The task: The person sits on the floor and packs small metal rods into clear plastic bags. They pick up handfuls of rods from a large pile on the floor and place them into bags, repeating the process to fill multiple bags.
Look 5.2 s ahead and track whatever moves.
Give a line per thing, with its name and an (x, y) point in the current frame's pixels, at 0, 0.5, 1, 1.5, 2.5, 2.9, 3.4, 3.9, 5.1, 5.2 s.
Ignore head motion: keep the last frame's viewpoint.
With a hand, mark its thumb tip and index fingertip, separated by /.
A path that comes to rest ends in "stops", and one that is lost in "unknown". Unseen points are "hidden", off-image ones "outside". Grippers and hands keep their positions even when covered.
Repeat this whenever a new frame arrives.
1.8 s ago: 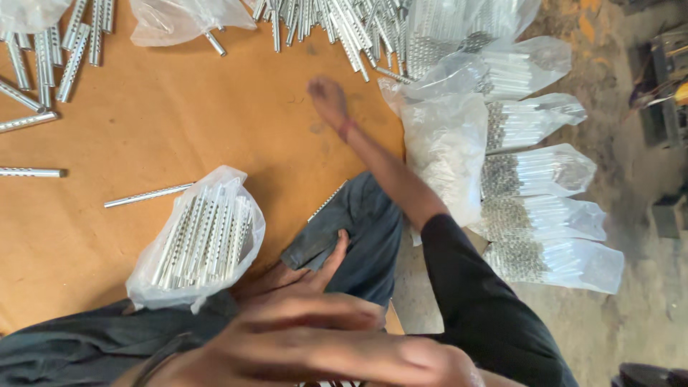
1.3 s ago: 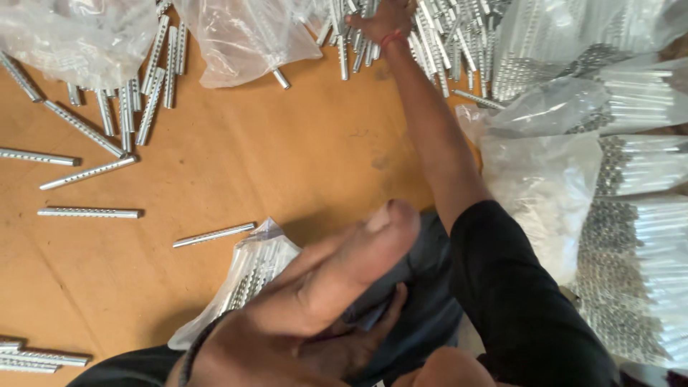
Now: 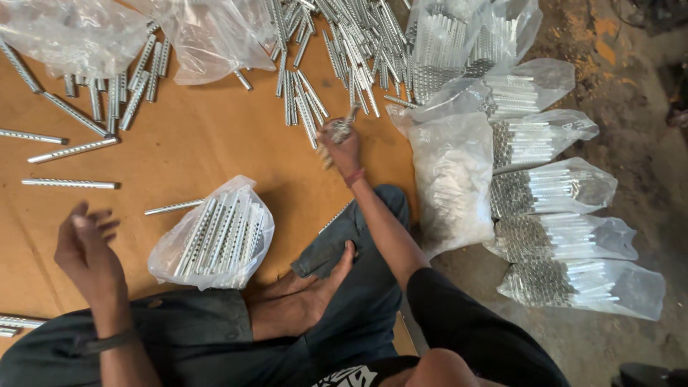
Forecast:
handful of perforated metal rods: (340, 132) (331, 136) (330, 138) (283, 180) hidden hidden hidden hidden hidden hidden
handful of perforated metal rods: (307, 104) (307, 104) (307, 104) (307, 104) (307, 104) (314, 103) (349, 111) (332, 135) (227, 232) (209, 252)
left hand: (84, 207)/(86, 194) (93, 214)/(103, 210) (149, 215)/(149, 216) (176, 249)/(164, 231) (168, 256)/(168, 221) (173, 252)/(181, 217) (178, 253)/(189, 218) (180, 252)/(192, 220) (171, 250)/(172, 213) (170, 252)/(172, 214)
right hand: (318, 134)/(329, 128) (312, 137)/(325, 132) (310, 141)/(323, 137) (255, 188)/(277, 181) (242, 184)/(231, 171) (308, 116)/(322, 97) (329, 114)/(337, 110) (314, 128)/(328, 124) (213, 248)/(215, 235) (230, 252)/(206, 245)

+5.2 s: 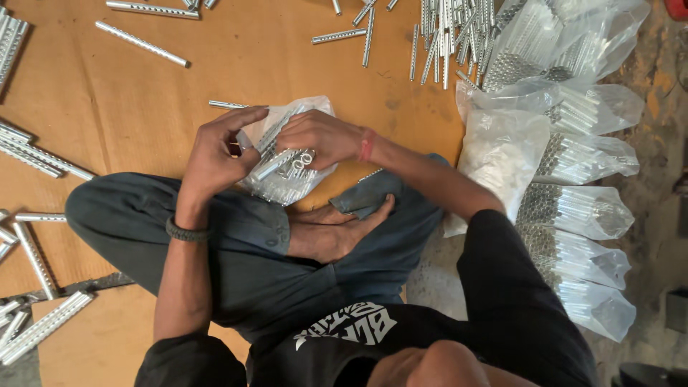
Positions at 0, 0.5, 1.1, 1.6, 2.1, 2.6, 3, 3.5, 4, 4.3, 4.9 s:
open clear plastic bag of metal rods: (284, 152) (288, 153) (295, 149) (299, 150) (299, 150) (299, 150) (299, 150) (299, 150) (299, 150) (299, 147) (288, 153)
handful of perforated metal rods: hidden hidden hidden hidden hidden (462, 48) (446, 87) (398, 98) (394, 97) (398, 101) (284, 150)
left hand: (252, 150)/(265, 112) (254, 178)/(275, 123) (255, 180)/(278, 124) (230, 120)/(227, 97) (214, 105)/(216, 104) (228, 103)/(225, 97) (230, 101)/(229, 99) (235, 105)/(234, 103) (281, 157)/(260, 121) (263, 156)/(275, 140) (256, 167)/(264, 114)
right hand: (306, 169)/(289, 154) (316, 160)/(292, 125) (314, 132)/(308, 123) (418, 43)/(429, 38) (421, 33)/(439, 29) (451, 40)/(454, 36) (433, 73)/(446, 67) (379, 90)/(387, 97) (373, 93)/(380, 95) (377, 98)/(394, 97) (288, 165)/(275, 127)

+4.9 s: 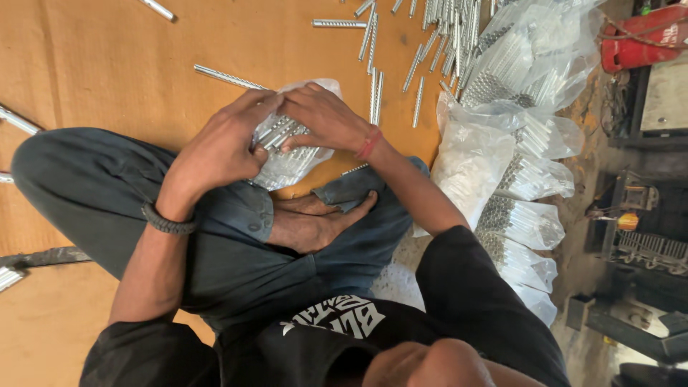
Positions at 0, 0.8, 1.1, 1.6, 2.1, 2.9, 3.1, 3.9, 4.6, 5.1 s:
handful of perforated metal rods: (283, 133) (273, 143) (272, 145) hidden hidden hidden hidden hidden hidden hidden
handful of perforated metal rods: hidden hidden hidden hidden (392, 93) (399, 92) (380, 102) (378, 108) (367, 74) (362, 80)
left hand: (258, 147)/(277, 92) (272, 147)/(289, 94) (270, 148)/(285, 97) (279, 133)/(282, 99) (258, 94)/(250, 87) (252, 87)/(244, 85) (250, 88)/(242, 86) (251, 91)/(245, 89) (253, 93)/(248, 92) (254, 87)/(247, 88)
right hand: (285, 149)/(277, 107) (287, 140)/(270, 129) (287, 140)/(270, 131) (307, 150)/(300, 132) (386, 78)/(386, 87) (380, 92)/(383, 94) (374, 90)/(381, 94) (359, 92)/(369, 105) (350, 63)/(361, 74) (352, 77)/(356, 82)

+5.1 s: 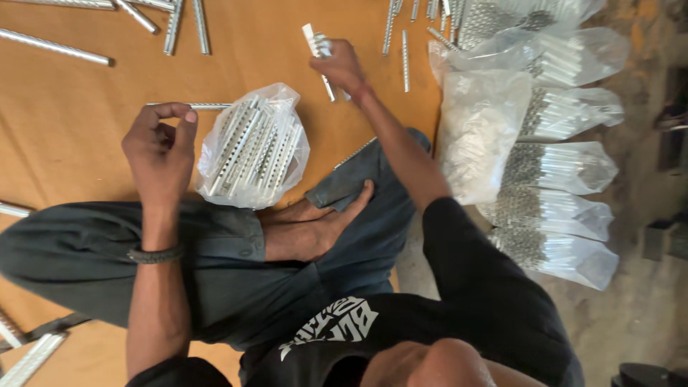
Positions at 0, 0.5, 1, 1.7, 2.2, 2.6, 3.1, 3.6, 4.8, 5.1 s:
open clear plastic bag of metal rods: (254, 147) (248, 152) (245, 158) (248, 150) (251, 147) (251, 146) (254, 144) (252, 150) stops
handful of perforated metal rods: (324, 60) (349, 84) (240, 163) (256, 147) hidden hidden hidden hidden hidden hidden
handful of perforated metal rods: hidden hidden hidden hidden hidden hidden hidden hidden (411, 23) (378, 33)
left hand: (189, 116)/(183, 119) (224, 154)/(208, 130) (201, 161)/(208, 125) (202, 189)/(212, 150) (211, 190)/(218, 149) (214, 201)/(216, 147) (213, 193)/(210, 138) (206, 150)/(190, 126) (137, 116)/(149, 121) (138, 111)/(151, 119)
right hand: (312, 60)/(318, 64) (338, 81)/(344, 75) (246, 168)/(221, 142) (270, 152)/(236, 127) (255, 175)/(233, 169) (251, 188)/(239, 164) (259, 181)/(224, 156) (385, 40)/(408, 34) (396, 15)/(409, 18) (366, 31)/(374, 26)

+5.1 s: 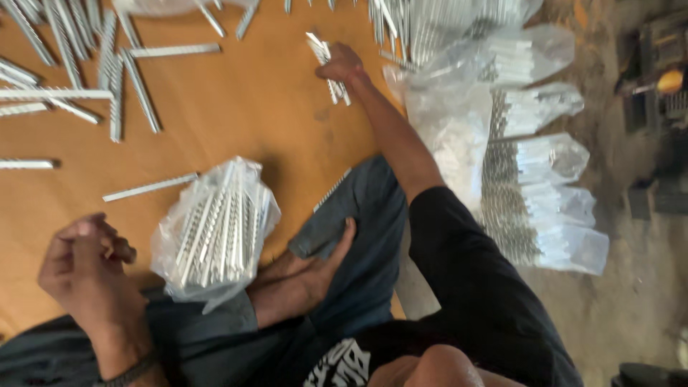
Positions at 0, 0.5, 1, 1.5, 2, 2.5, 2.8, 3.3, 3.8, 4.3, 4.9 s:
open clear plastic bag of metal rods: (216, 231) (216, 231) (216, 231) (216, 231) (216, 231) (216, 231) (216, 231) (215, 233) (209, 248) (219, 237) (229, 223)
handful of perforated metal rods: (329, 69) (334, 160) (325, 155) (339, 161) (322, 163) (335, 129) (309, 128) (315, 133) (207, 260) hidden hidden
left hand: (86, 222)/(102, 225) (93, 226)/(107, 227) (94, 224)/(108, 224) (93, 236)/(110, 236) (95, 230)/(104, 231) (99, 223)/(110, 224) (108, 222)/(118, 222) (177, 238)/(150, 224) (157, 265)/(164, 233) (182, 268)/(169, 226) (193, 175)/(185, 168)
right hand: (316, 70)/(323, 63) (342, 184)/(332, 166) (339, 184)/(323, 161) (347, 177)/(335, 165) (327, 176)/(324, 164) (314, 132)/(321, 121) (286, 129)/(297, 128) (291, 127)/(300, 130) (225, 265)/(190, 267) (236, 256)/(184, 235) (249, 163)/(237, 159)

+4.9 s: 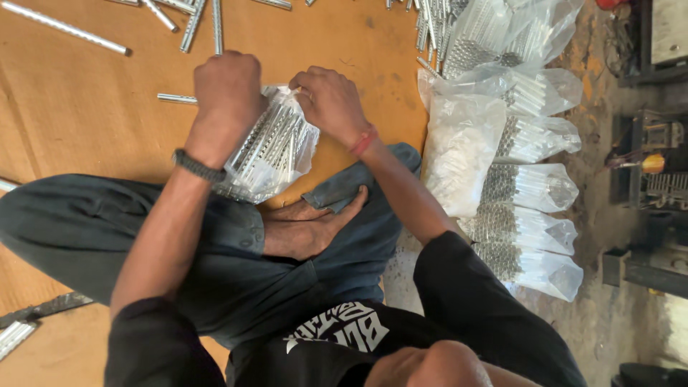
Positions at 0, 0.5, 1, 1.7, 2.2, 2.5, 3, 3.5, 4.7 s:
open clear plastic bag of metal rods: (269, 145) (271, 143) (270, 142) (276, 139) (283, 132) (288, 129) (242, 133) (290, 145) (478, 260)
left hand: (254, 91)/(249, 82) (256, 89)/(253, 84) (263, 112)/(240, 115) (259, 89)/(244, 106) (256, 83)/(242, 103) (267, 87)/(259, 97) (198, 164)/(197, 174) (210, 180)/(202, 184) (492, 230)/(480, 228)
right hand: (304, 94)/(296, 87) (290, 93)/(295, 79) (303, 113)/(322, 117) (314, 135)/(317, 158) (328, 124)/(320, 143) (342, 115)/(333, 135) (338, 129)/(307, 127) (412, 253)/(390, 250) (487, 278)/(487, 266)

